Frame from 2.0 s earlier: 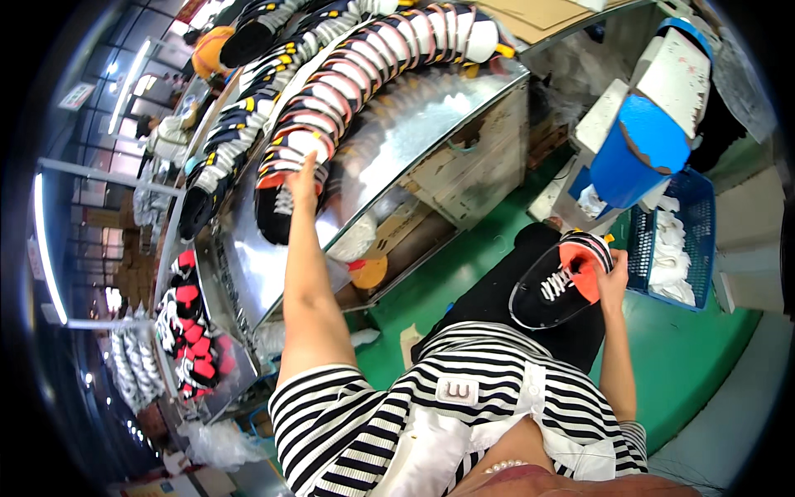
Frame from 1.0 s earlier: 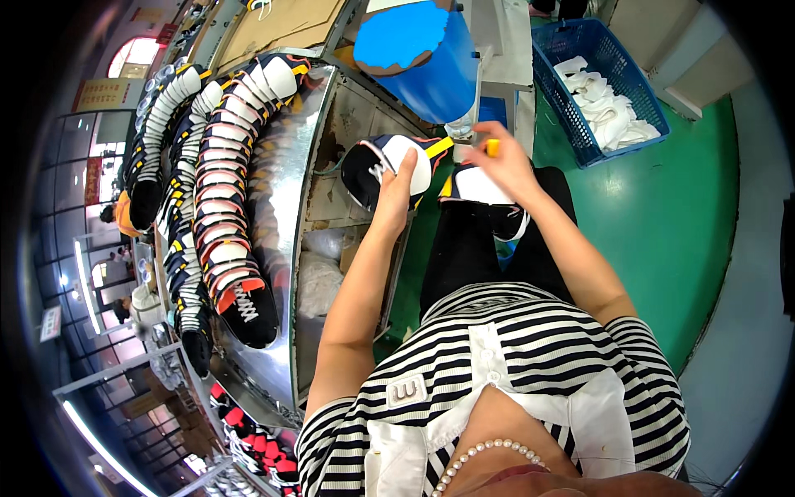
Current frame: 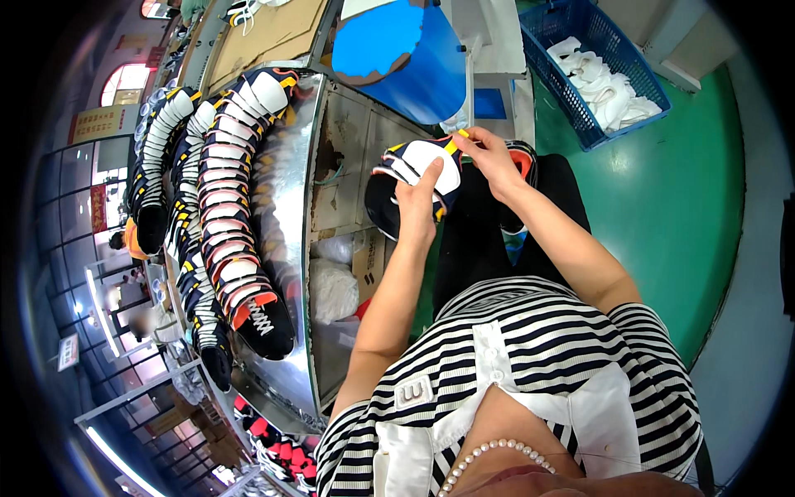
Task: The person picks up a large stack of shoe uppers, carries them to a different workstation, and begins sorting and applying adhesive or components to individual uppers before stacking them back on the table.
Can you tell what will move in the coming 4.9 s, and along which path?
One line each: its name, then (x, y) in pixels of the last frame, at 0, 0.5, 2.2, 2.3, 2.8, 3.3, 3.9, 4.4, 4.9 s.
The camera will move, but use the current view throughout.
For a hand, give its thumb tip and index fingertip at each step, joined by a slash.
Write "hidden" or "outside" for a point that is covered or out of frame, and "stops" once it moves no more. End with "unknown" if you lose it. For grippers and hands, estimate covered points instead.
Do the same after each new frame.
small bunch of black, white and coral shoe uppers: (412, 184) (426, 152) hidden hidden hidden hidden hidden hidden hidden
thicker bunch of black, white and coral shoe uppers: hidden hidden (482, 208) (456, 213) (429, 201) (404, 146) (396, 150) (418, 190) (403, 135)
single laced shoe upper with yellow heel tab: hidden hidden hidden hidden hidden hidden hidden (503, 173) (486, 175)
left hand: (439, 162)/(436, 154) (418, 124)/(424, 119) (418, 271)/(423, 245) (442, 252)/(452, 227) (450, 175)/(464, 178) (438, 132)/(440, 128) (385, 135)/(399, 129) (440, 173)/(437, 164) (433, 133)/(422, 121)
right hand: (455, 139)/(454, 139) (463, 114)/(463, 120) (527, 164)/(516, 129) (523, 166)/(512, 130) (491, 149)/(496, 131) (458, 134)/(470, 129) (513, 103)/(509, 113) (511, 126)/(510, 124) (454, 136)/(468, 121)

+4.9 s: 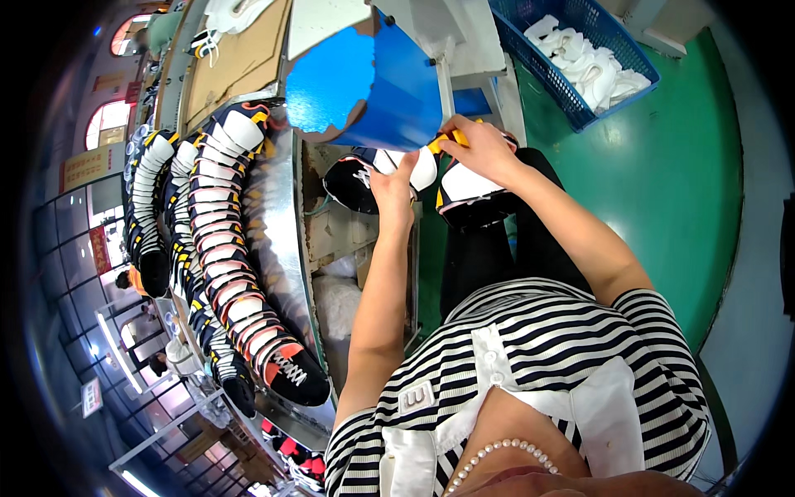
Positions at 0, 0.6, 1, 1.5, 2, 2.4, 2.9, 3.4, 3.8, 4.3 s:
thicker bunch of black, white and coral shoe uppers: (380, 174) (411, 173) (388, 235) (374, 187) (412, 176) (335, 297) (295, 385) (295, 382) (293, 388) (293, 388)
single laced shoe upper with yellow heel tab: (477, 186) (473, 188) (473, 176) (502, 147) (488, 148) (490, 150) (509, 144) (516, 167) (425, 225) (421, 154)
left hand: (416, 150)/(403, 137) (392, 132)/(399, 126) (397, 205)/(394, 195) (413, 164)/(392, 146) (394, 155)/(401, 149) (318, 303)/(319, 291) (274, 356)/(275, 365) (292, 354)/(285, 358) (456, 204)/(459, 192) (422, 125)/(429, 121)
right hand: (439, 150)/(452, 131) (439, 125)/(445, 131) (487, 119)/(482, 128) (441, 132)/(445, 135) (438, 109)/(436, 113) (483, 86)/(477, 89) (491, 119)/(492, 117) (522, 139)/(522, 136) (468, 171)/(469, 170) (456, 112)/(460, 119)

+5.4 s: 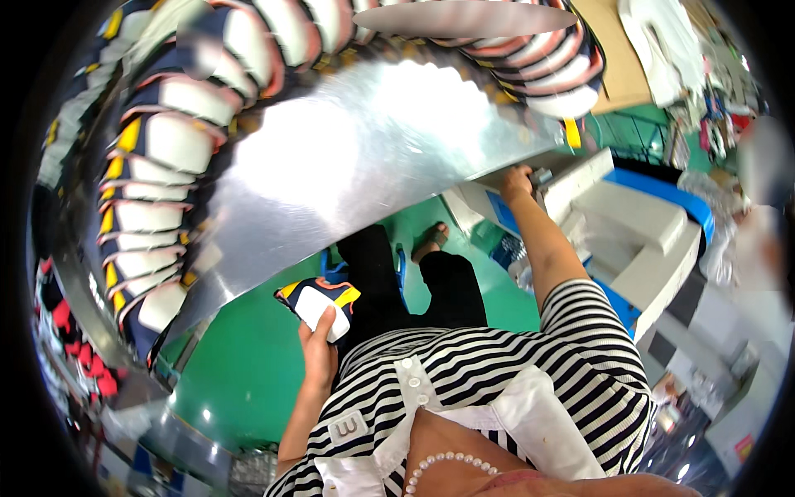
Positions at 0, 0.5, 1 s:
single laced shoe upper with yellow heel tab: (319, 306) (177, 344) (122, 324)
left hand: (329, 311)/(321, 294) (148, 301)/(159, 291) (102, 272)/(115, 253)
right hand: (505, 187)/(510, 182) (514, 51)/(487, 53) outside

